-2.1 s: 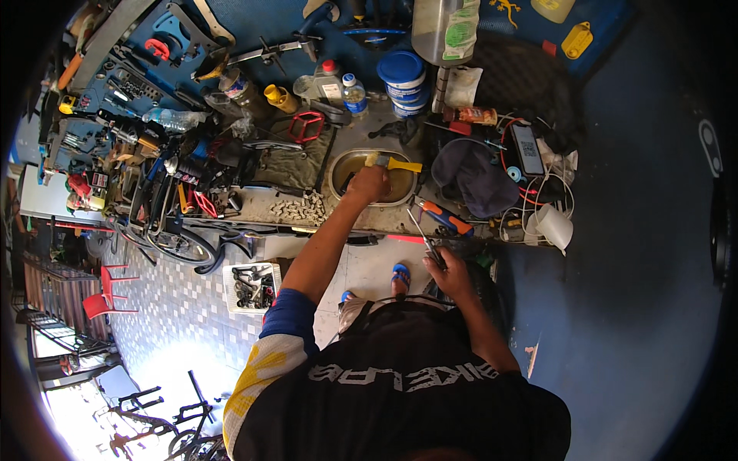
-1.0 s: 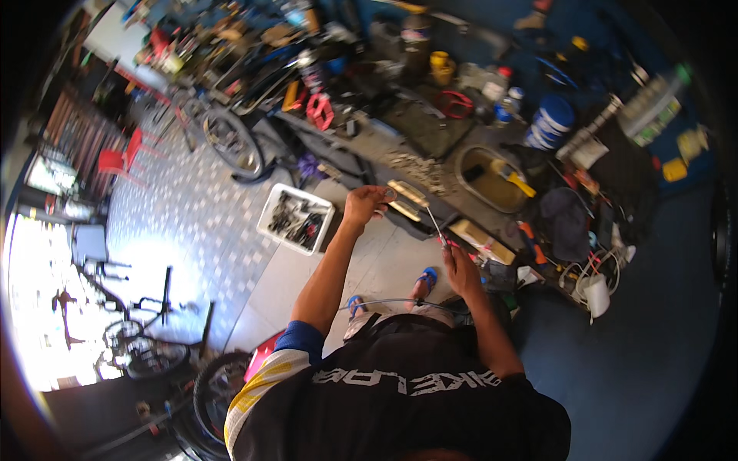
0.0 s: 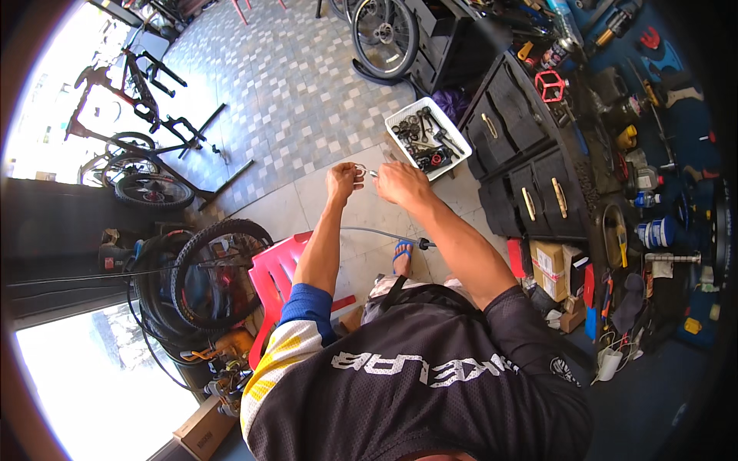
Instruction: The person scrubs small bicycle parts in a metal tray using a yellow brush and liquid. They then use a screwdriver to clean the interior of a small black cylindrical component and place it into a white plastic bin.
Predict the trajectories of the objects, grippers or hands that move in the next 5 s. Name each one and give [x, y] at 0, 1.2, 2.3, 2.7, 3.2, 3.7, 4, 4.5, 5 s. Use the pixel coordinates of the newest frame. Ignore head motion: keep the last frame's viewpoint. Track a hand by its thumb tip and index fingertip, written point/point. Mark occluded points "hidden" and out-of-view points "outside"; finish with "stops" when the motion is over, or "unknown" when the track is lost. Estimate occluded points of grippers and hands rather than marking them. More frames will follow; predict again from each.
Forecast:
air blow gun with thin metal nozzle: [376, 175] [384, 173] [383, 183] [378, 171] [381, 179] [421, 197] [486, 253] [533, 270] [551, 276]
small metal ring: [359, 171] [361, 166] [343, 166] [354, 159] [362, 154] [388, 183] hidden hidden hidden
left hand: [354, 166]/[357, 165] [357, 162]/[359, 162] [347, 161]/[348, 162] [349, 159]/[351, 156] [357, 154]/[358, 153] [386, 179]/[387, 179] [416, 155]/[416, 156] [449, 187]/[442, 185] [572, 210]/[566, 207]
right hand: [381, 181]/[389, 184] [392, 180]/[396, 183] [384, 188]/[395, 188] [380, 182]/[392, 182] [388, 179]/[399, 181] [423, 202]/[431, 205] [483, 253]/[486, 259] [532, 271]/[532, 274] [551, 280]/[550, 281]

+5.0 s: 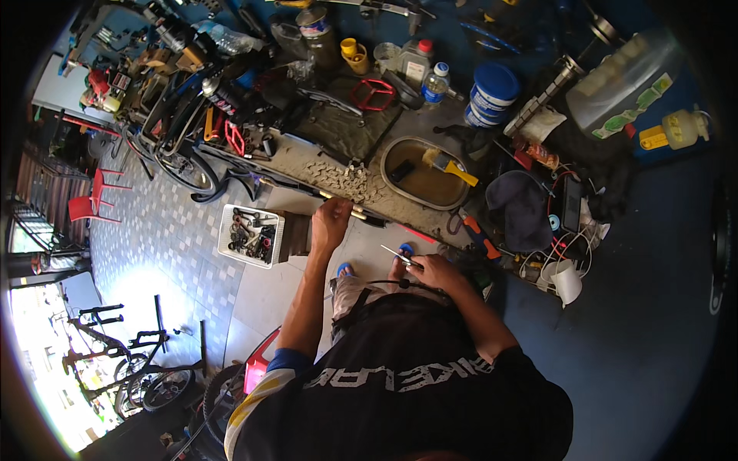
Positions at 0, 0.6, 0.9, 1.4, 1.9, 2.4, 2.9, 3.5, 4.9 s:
air blow gun with thin metal nozzle: [408, 262] [411, 261] [406, 262] [335, 281] [208, 334] [203, 344] [201, 332] [201, 343] [198, 343]
small black cylindrical part: [401, 171] [409, 151] [426, 129] [267, 231] [202, 316] [205, 321] [202, 319] stops
left hand: [352, 205]/[347, 206] [414, 161]/[414, 140] [430, 149]/[429, 122] [268, 238]/[259, 222] [192, 315]/[193, 310] [194, 324]/[198, 320] [200, 324]/[196, 319] [206, 333]/[189, 326] [202, 326]/[195, 323]
right hand: [409, 268]/[414, 264] [410, 268]/[413, 261] [405, 269]/[408, 266] [334, 289]/[341, 283] [210, 338]/[218, 332] [202, 345]/[210, 338] [203, 338]/[212, 329] [200, 344]/[208, 335] [202, 347]/[208, 340]

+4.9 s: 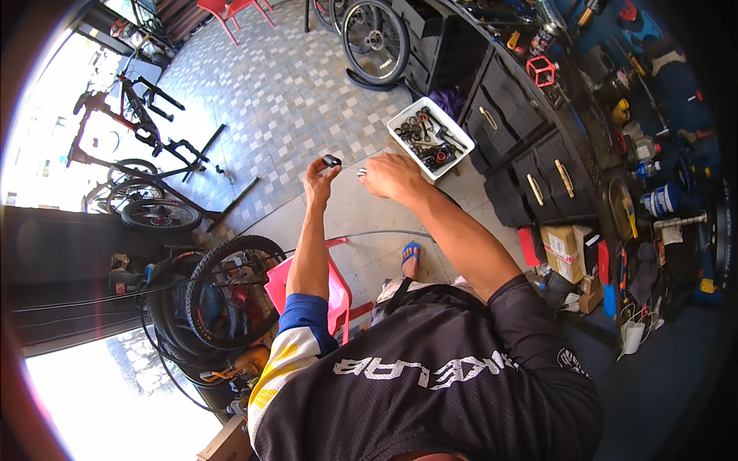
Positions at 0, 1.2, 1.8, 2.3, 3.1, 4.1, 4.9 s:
air blow gun with thin metal nozzle: [362, 173] [360, 163] [352, 164] [351, 162] [520, 278] [550, 264] [557, 178]
small black cylindrical part: [332, 161] [336, 156] [331, 158] [328, 159] [410, 187] hidden hidden
left hand: [341, 166]/[326, 158] [345, 165]/[327, 153] [332, 165]/[327, 158] [332, 161]/[322, 156] [419, 191]/[402, 184] [467, 227]/[453, 219] [542, 123]/[535, 122]
right hand: [368, 181]/[378, 180] [368, 170]/[373, 172] [355, 169]/[367, 166] [353, 171]/[364, 170] [515, 275]/[518, 280] [548, 270]/[550, 266] [552, 174]/[549, 187]

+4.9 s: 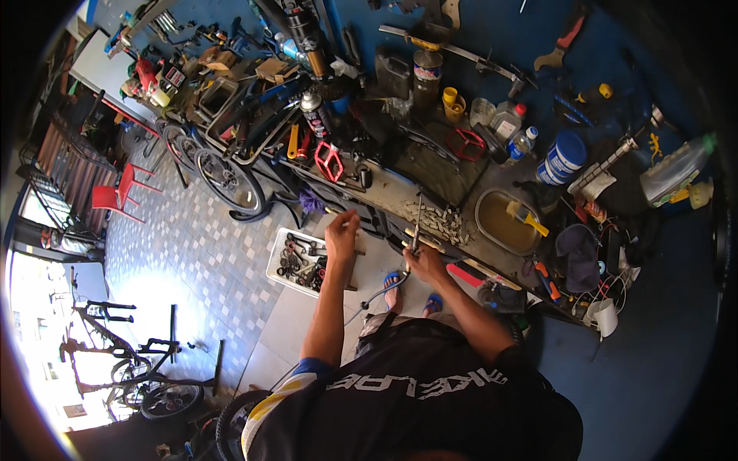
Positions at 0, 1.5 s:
red platform pedal: [329, 161] [357, 87]
left hand: [358, 216]/[356, 213] [363, 96]/[377, 100]
right hand: [404, 249]/[413, 257] [469, 288]/[468, 276]

